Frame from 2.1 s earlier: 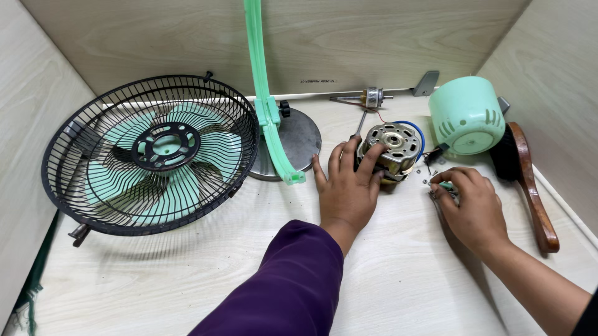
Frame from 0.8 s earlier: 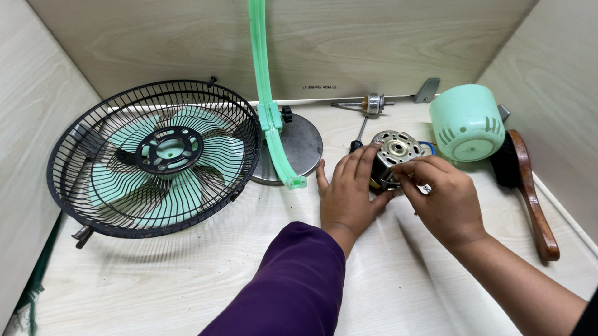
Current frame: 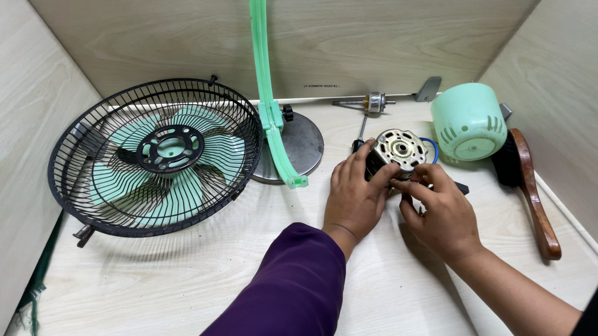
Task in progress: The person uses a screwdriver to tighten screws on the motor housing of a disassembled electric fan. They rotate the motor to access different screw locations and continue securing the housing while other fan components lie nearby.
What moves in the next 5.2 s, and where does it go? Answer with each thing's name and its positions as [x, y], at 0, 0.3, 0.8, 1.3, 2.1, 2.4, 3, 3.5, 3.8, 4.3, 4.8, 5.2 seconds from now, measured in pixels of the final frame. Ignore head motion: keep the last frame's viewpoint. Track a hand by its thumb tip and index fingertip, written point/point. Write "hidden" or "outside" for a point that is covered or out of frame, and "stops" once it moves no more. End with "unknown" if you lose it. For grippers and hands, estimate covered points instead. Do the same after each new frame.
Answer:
black-handled screwdriver: [360, 139] [360, 139] [360, 139] [360, 139] [360, 139] [360, 139] [346, 158] [383, 158] [390, 163] [429, 163] [445, 156] [460, 179]
small metal nut: hidden hidden [425, 185] [425, 185] [406, 184] [379, 176] hidden hidden hidden [347, 180] [351, 185] [350, 186]
left hand: [390, 187]/[397, 166] [385, 187]/[396, 172] [382, 190]/[400, 174] [378, 191]/[402, 171] [399, 200]/[398, 177] [372, 182]/[372, 174] [340, 183]/[338, 179] [345, 184]/[345, 181] [345, 185]/[333, 166] [347, 183]/[341, 185] [349, 187]/[350, 184] [349, 188]/[351, 184]
right hand: [404, 201]/[399, 186] [411, 210]/[415, 180] [458, 210]/[461, 190] [424, 197]/[431, 189] [409, 191]/[411, 193] [388, 178]/[378, 181] [364, 209]/[344, 175] [395, 174]/[406, 156] [424, 155]/[423, 151] [477, 144]/[456, 151] [473, 107]/[487, 104] [399, 149]/[420, 110]

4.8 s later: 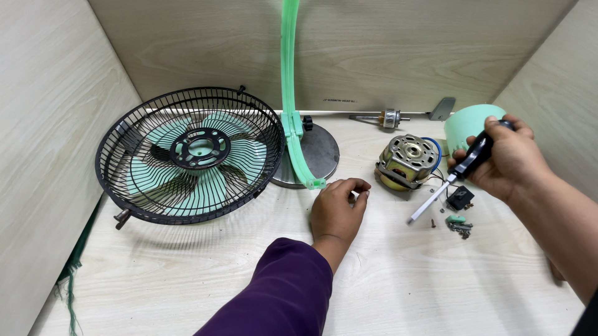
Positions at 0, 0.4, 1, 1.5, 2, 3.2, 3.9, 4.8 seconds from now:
metal fan motor with wires: [406, 161] [406, 161] [396, 163] [395, 163] [399, 162] [398, 160] [394, 161] [393, 162]
black-handled screwdriver: [462, 169] [477, 191] [478, 206] [472, 208] [471, 210] [468, 212] [452, 169] [449, 121]
left hand: [366, 194]/[368, 191] [366, 195]/[369, 191] [366, 196]/[369, 193] [371, 189]/[372, 186] [380, 192]/[369, 190] [376, 179]/[369, 178] [377, 167]/[363, 177] [384, 180]/[366, 179]
right hand: [493, 123]/[508, 122] [417, 160]/[440, 125] [399, 176]/[416, 151] [391, 175]/[411, 152] [394, 176]/[412, 151] [393, 177]/[415, 153] [452, 135]/[467, 98] [465, 103]/[502, 62]

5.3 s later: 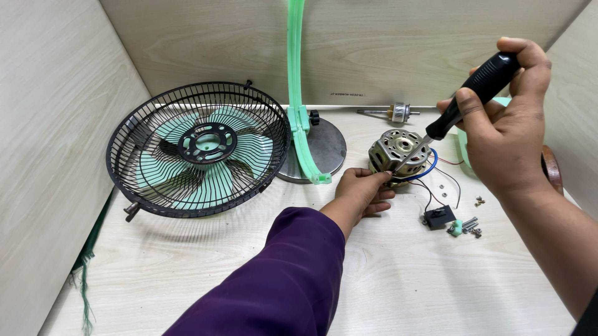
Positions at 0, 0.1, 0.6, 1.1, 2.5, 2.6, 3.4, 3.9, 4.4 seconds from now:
black-handled screwdriver: [450, 116] [447, 116] [440, 114] [440, 113] [444, 111] [442, 111] [426, 110] [421, 109] [417, 113]
left hand: [389, 176]/[373, 174] [389, 176]/[373, 174] [388, 176]/[384, 181] [389, 175]/[383, 179] [396, 186]/[371, 166] [388, 184]/[367, 164] [385, 184]/[372, 165] stops
right hand: [464, 95]/[501, 51] [452, 91]/[494, 42] [466, 82]/[477, 43] [452, 86]/[474, 55] [474, 73]/[482, 44] [473, 75]/[483, 44] [454, 71]/[454, 48] [448, 69]/[448, 57] [455, 60]/[447, 53]

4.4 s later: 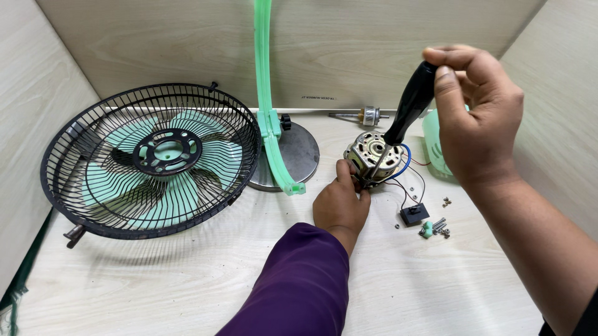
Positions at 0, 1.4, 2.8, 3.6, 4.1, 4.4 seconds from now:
right hand: [440, 71]/[431, 63] [425, 74]/[445, 75] [440, 85]/[442, 70] [434, 71]/[433, 73] [428, 83]/[419, 61] [418, 92]/[443, 70]

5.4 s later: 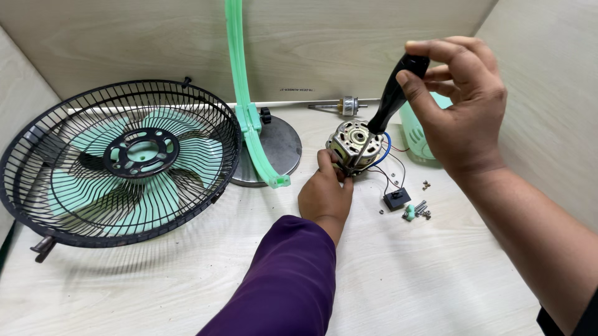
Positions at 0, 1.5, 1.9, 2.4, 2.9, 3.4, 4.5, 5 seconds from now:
right hand: [403, 75]/[410, 52] [422, 77]/[414, 55] [421, 72]/[422, 61] [421, 61]/[420, 60] [403, 67]/[412, 62] [397, 69]/[402, 57] [398, 64]/[413, 62] [400, 66]/[417, 53]

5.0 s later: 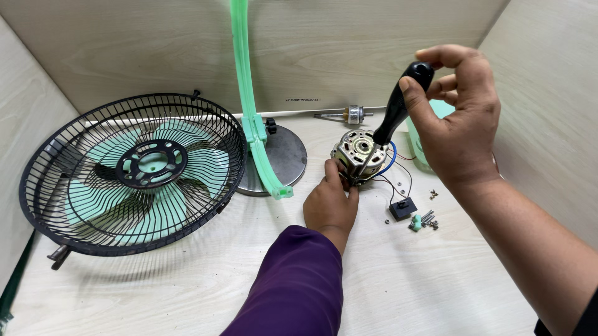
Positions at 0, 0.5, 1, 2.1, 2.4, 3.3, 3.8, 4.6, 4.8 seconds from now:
right hand: [402, 76]/[420, 62] [421, 94]/[423, 73] [414, 99]/[425, 68] [409, 76]/[414, 64] [403, 75]/[414, 72] [421, 71]/[409, 57] [418, 82]/[412, 56] [400, 81]/[415, 70] [398, 78]/[414, 80]

